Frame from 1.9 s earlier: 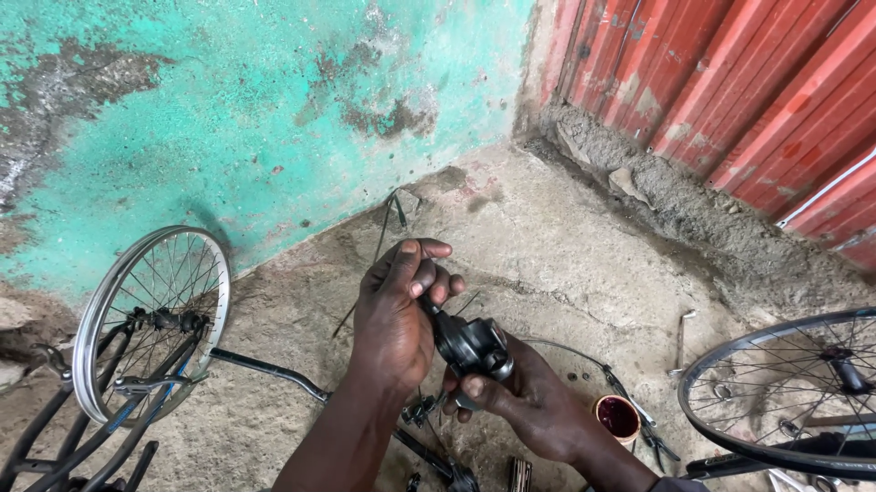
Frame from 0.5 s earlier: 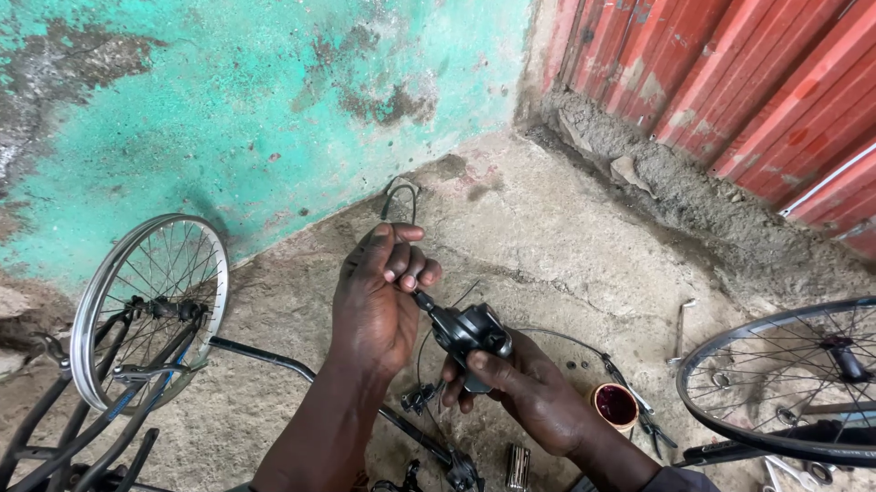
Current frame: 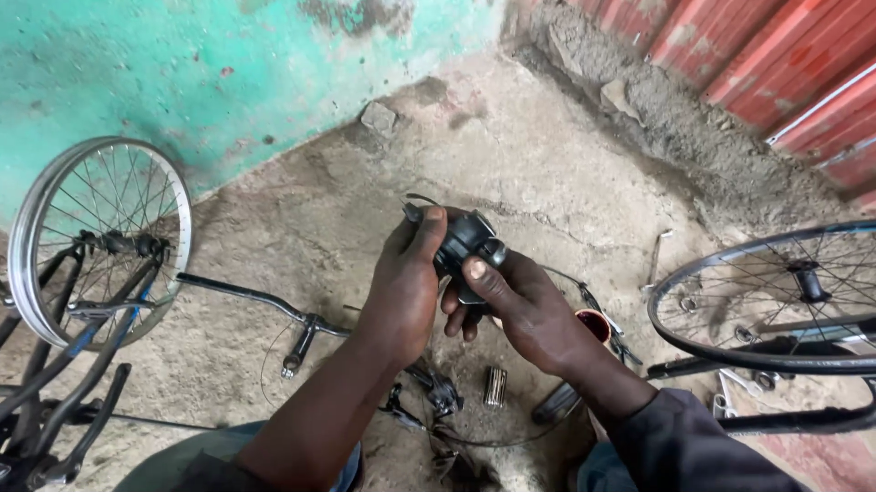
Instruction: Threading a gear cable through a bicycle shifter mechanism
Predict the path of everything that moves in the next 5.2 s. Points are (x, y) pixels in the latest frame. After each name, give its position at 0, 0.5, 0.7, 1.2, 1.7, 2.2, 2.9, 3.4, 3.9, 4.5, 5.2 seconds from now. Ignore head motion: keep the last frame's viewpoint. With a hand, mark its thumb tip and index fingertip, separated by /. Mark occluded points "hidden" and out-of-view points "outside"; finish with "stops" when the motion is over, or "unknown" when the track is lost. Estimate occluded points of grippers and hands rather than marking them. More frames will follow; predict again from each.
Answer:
black gear shifter with attached cable: (465, 245) (449, 265) (435, 249) (460, 247) (453, 247) (432, 247) (435, 243) (454, 251) (453, 248) (471, 251) (455, 295)
left hand: (438, 207)/(474, 228) (438, 217)/(461, 235) (430, 209)/(442, 209) (438, 198)/(477, 226) (390, 182)/(474, 212) (356, 183)/(438, 204) (371, 185)/(437, 189) (411, 183)/(443, 205) (420, 178)/(451, 206) (456, 193)/(486, 219) unknown
right hand: (470, 265)/(443, 277) (436, 316)/(451, 223) (446, 291)/(456, 228) (463, 290)/(480, 249) (449, 307)/(499, 233) (442, 304)/(472, 234) (446, 299)/(499, 225) (476, 260)/(482, 243) (491, 245)/(483, 242) (648, 268)/(637, 255) (577, 373)/(586, 388)

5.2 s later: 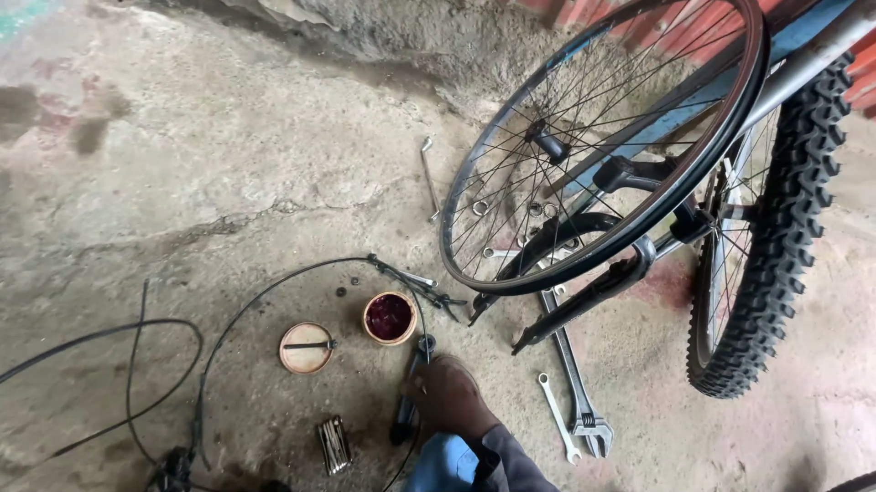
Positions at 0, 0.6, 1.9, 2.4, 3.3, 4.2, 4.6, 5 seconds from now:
black gear shifter with attached cable: outside (209, 433) hidden outside outside outside outside hidden
screwdriver with dark green handle: hidden hidden hidden hidden (53, 409) outside hidden hidden
right hand: (404, 383)/(422, 391) (513, 391)/(510, 393) (517, 455)/(531, 458) (545, 379)/(553, 386) (90, 352)/(101, 401) outside unknown

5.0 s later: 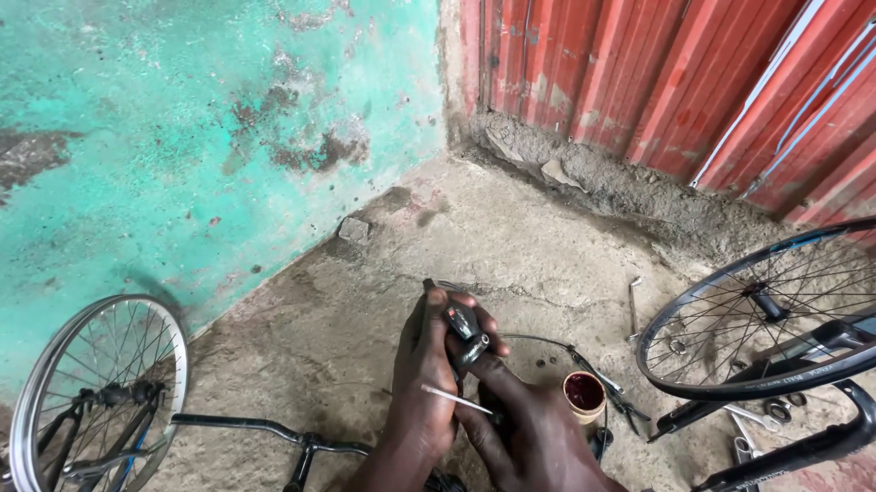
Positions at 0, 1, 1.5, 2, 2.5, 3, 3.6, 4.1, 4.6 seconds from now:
black gear shifter with attached cable: (464, 331) (361, 341) (367, 357) (397, 362) (450, 391) (457, 379) (464, 349) (426, 308) (413, 308)
screwdriver with dark green handle: (487, 411) (439, 396) (452, 432) (486, 406) (498, 377) (500, 354) (511, 369) (518, 328) (497, 326)
left hand: (436, 292)/(470, 307) (336, 316)/(384, 321) (345, 331)/(391, 326) (356, 344)/(386, 326) (380, 369)/(438, 334) (400, 362)/(450, 318) (427, 325)/(471, 298) (397, 277)/(431, 267) (371, 296)/(420, 271)
right hand: (457, 411)/(453, 341) (436, 417)/(427, 386) (440, 445)/(426, 424) (482, 417)/(465, 418) (463, 423)/(460, 386) (492, 396)/(466, 403) (463, 393)/(511, 339) (529, 357)/(514, 326) (510, 343)/(486, 317)

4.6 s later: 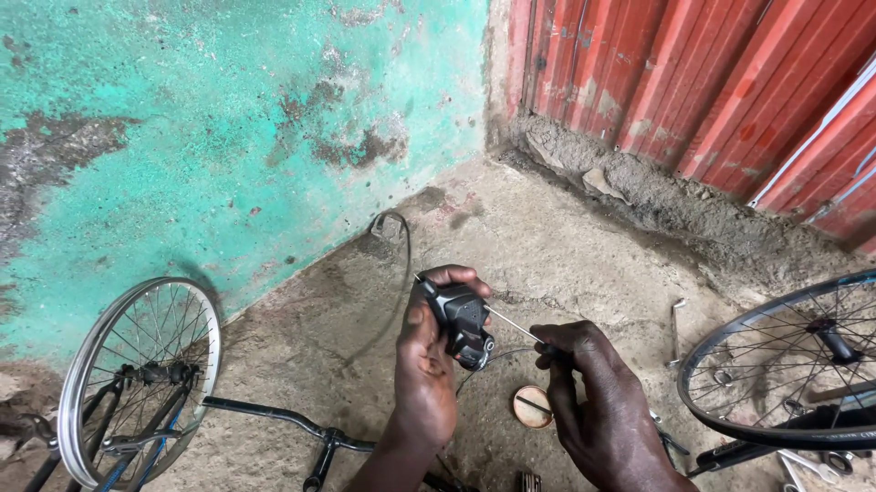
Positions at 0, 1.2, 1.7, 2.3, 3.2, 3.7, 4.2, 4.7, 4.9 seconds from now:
black gear shifter with attached cable: (461, 321) (433, 347) (430, 349) (481, 301) (489, 298) (487, 296) (494, 295) (533, 329) (534, 331)
screwdriver with dark green handle: (545, 346) (537, 375) (549, 377) (574, 328) (593, 325) (581, 363) (612, 338) (559, 311) (555, 310)
left hand: (420, 307)/(470, 283) (400, 331)/(448, 308) (361, 305)/(452, 311) (459, 308)/(462, 265) (468, 291)/(464, 306) (479, 298)/(469, 278) (475, 297)/(471, 270) (520, 322)/(519, 292) (520, 325)/(519, 297)
right hand: (558, 365)/(534, 336) (543, 380)/(540, 373) (549, 383)/(550, 370) (589, 344)/(581, 307) (605, 343)/(608, 320) (580, 384)/(588, 364) (616, 361)/(616, 335) (545, 371)/(545, 307) (545, 371)/(539, 308)

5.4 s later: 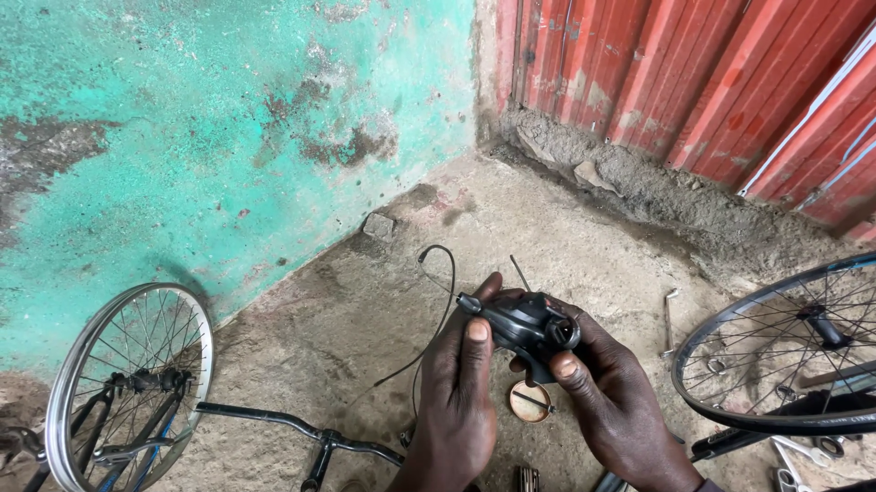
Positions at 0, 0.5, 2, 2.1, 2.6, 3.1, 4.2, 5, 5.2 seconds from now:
black gear shifter with attached cable: (528, 328) (535, 331) (556, 358) (560, 361) (509, 336) (502, 340) (496, 344) (485, 348) (485, 348)
screwdriver with dark green handle: (527, 287) (516, 285) (535, 434) (527, 443) (549, 406) (544, 395) (541, 394) (540, 401) (534, 416)
left hand: (476, 325)/(501, 285) (490, 335)/(504, 287) (584, 400)/(568, 327) (593, 410)/(574, 318) (474, 317)/(518, 324) (472, 330)/(512, 322) (466, 332)/(502, 326) (463, 330)/(488, 326) (461, 329)/(488, 326)
right hand: (559, 360)/(539, 302) (574, 356)/(531, 311) (568, 324)/(569, 396) (561, 333)/(556, 392) (583, 307)/(555, 395) (566, 325)/(543, 388) (569, 349)/(542, 390) (541, 362)/(536, 402) (529, 382)/(519, 416)

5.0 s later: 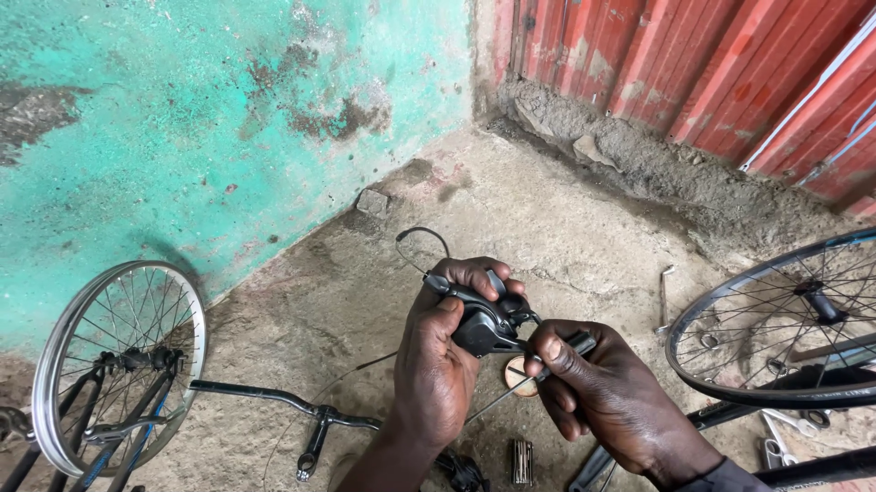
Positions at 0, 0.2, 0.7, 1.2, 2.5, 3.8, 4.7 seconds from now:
black gear shifter with attached cable: (482, 323) (483, 322) (480, 324) (482, 330) (481, 345) (482, 362) (422, 328)
screwdriver with dark green handle: (538, 376) (532, 391) (543, 373) (535, 381) (507, 389) (533, 354) (515, 380)
left hand: (459, 303)/(486, 300) (458, 302)/(485, 300) (452, 287)/(473, 306) (458, 290)/(470, 314) (469, 315)/(474, 314) (426, 292)/(496, 314) (375, 278)/(431, 296)
right hand: (540, 336)/(534, 377) (527, 357)/(516, 391) (526, 362)/(520, 389) (528, 363)/(523, 393) (483, 400)/(474, 398) (515, 378)/(497, 326) (514, 387)/(499, 374)

